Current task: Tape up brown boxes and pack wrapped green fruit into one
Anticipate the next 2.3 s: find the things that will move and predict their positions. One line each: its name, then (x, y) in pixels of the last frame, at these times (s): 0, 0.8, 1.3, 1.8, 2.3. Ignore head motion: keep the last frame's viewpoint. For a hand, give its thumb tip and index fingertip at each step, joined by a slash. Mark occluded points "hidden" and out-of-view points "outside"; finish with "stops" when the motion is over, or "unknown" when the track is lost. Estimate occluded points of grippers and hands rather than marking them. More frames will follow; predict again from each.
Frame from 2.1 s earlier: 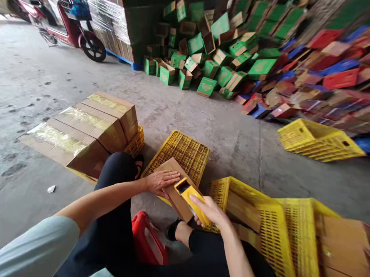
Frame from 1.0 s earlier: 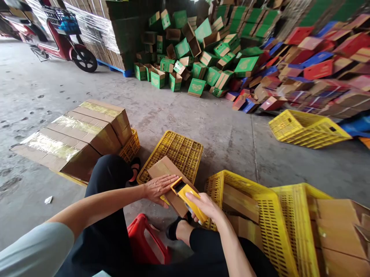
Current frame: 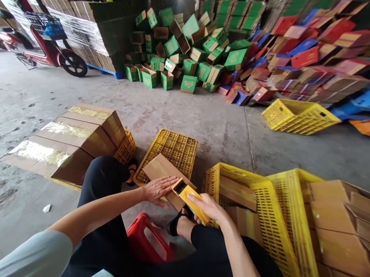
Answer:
small brown cardboard box: (168, 179) (168, 174) (168, 172) (168, 173) (167, 166)
yellow tape dispenser: (191, 201) (192, 203) (195, 208) (195, 209) (189, 205)
left hand: (169, 207)/(179, 182) (170, 204)/(182, 181) (171, 203)/(182, 183) (178, 207)/(185, 187) (171, 199)/(181, 180)
right hand: (186, 193)/(190, 207) (189, 195)/(192, 207) (193, 201)/(195, 213) (193, 201)/(194, 214) (188, 198)/(189, 209)

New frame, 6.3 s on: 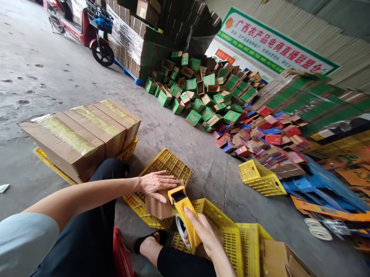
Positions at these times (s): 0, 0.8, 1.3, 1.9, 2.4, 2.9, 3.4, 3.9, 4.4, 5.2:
small brown cardboard box: (162, 200) (163, 201) (164, 201) (167, 199) (169, 203) (167, 199) (168, 200) stops
yellow tape dispenser: (184, 216) (186, 227) (189, 229) (188, 229) (191, 240) (188, 235) (188, 242) (188, 242) (190, 253) (189, 256)
left hand: (164, 204)/(177, 185) (162, 217)/(179, 192) (163, 213)/(180, 190) (157, 217)/(178, 194) (160, 224)/(182, 202) (160, 221)/(180, 201) (161, 224)/(182, 203) (162, 224)/(182, 204) (160, 230)/(181, 209) (162, 228)/(182, 210)
right hand: (185, 206)/(184, 220) (188, 217)/(186, 228) (189, 218)/(188, 231) (190, 219)/(187, 232) (193, 227)/(192, 240) (192, 225)/(189, 236) (190, 230)/(189, 241) (193, 233)/(185, 243) (194, 242)/(189, 254) (192, 247)/(187, 257)

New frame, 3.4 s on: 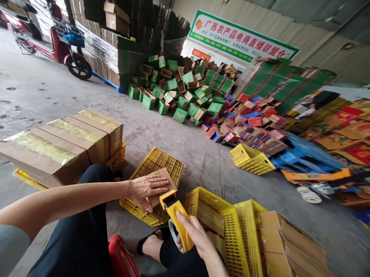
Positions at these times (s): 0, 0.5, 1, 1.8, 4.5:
yellow tape dispenser: (177, 220) (177, 220) (179, 228) (180, 232) (157, 186)
left hand: (152, 211)/(169, 189) (153, 211)/(169, 190) (152, 217)/(170, 195) (153, 215)/(170, 195) (145, 172)/(146, 166)
right hand: (177, 209)/(179, 221) (179, 211)/(177, 223) (181, 218)/(180, 231) (181, 223)/(180, 235) (151, 176)/(153, 186)

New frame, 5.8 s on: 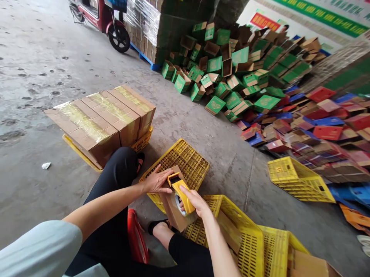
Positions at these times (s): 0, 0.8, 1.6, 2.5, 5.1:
yellow tape dispenser: (182, 194) (183, 203) (185, 210) (185, 210) hidden
left hand: (172, 194)/(176, 172) (171, 198)/(177, 175) (170, 200)/(179, 180) (170, 201)/(183, 184) (172, 205)/(185, 184)
right hand: (180, 186)/(180, 197) (181, 194)/(182, 207) (185, 200)/(184, 214) (186, 198)/(184, 209) unknown

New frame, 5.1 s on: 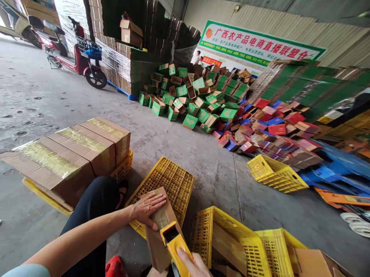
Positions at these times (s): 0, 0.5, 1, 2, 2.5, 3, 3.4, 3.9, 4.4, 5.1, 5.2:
small brown cardboard box: (161, 227) (159, 224) (160, 224) (161, 224) (157, 212) (158, 211) (160, 214) (161, 216) (160, 206) (159, 199) (160, 199)
yellow tape dispenser: hidden (184, 269) outside (179, 276) (166, 260) (168, 266) (171, 275) outside (169, 275) (166, 263) (166, 267)
left hand: (156, 229)/(167, 201) (155, 228)/(165, 199) (155, 226)/(164, 196) (160, 214)/(165, 198) (161, 201)/(166, 188) (158, 218)/(166, 203) (160, 221)/(168, 206) (162, 222)/(168, 206) (164, 214)/(170, 195) (163, 219)/(165, 198) (164, 220)/(165, 198)

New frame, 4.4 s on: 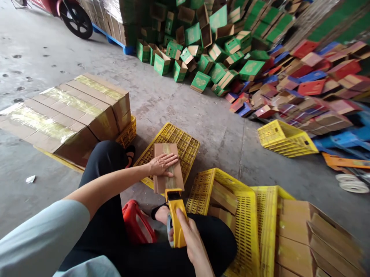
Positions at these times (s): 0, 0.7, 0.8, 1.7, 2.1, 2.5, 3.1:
yellow tape dispenser: (176, 218) (174, 210) (174, 213) (176, 228) (174, 233) (171, 215) (169, 216)
right hand: (178, 205)/(172, 218) (175, 203)/(169, 214) (175, 205)/(169, 218) (177, 220)/(169, 231) (174, 222)/(169, 235) (171, 204)/(165, 217) (169, 202)/(163, 218)

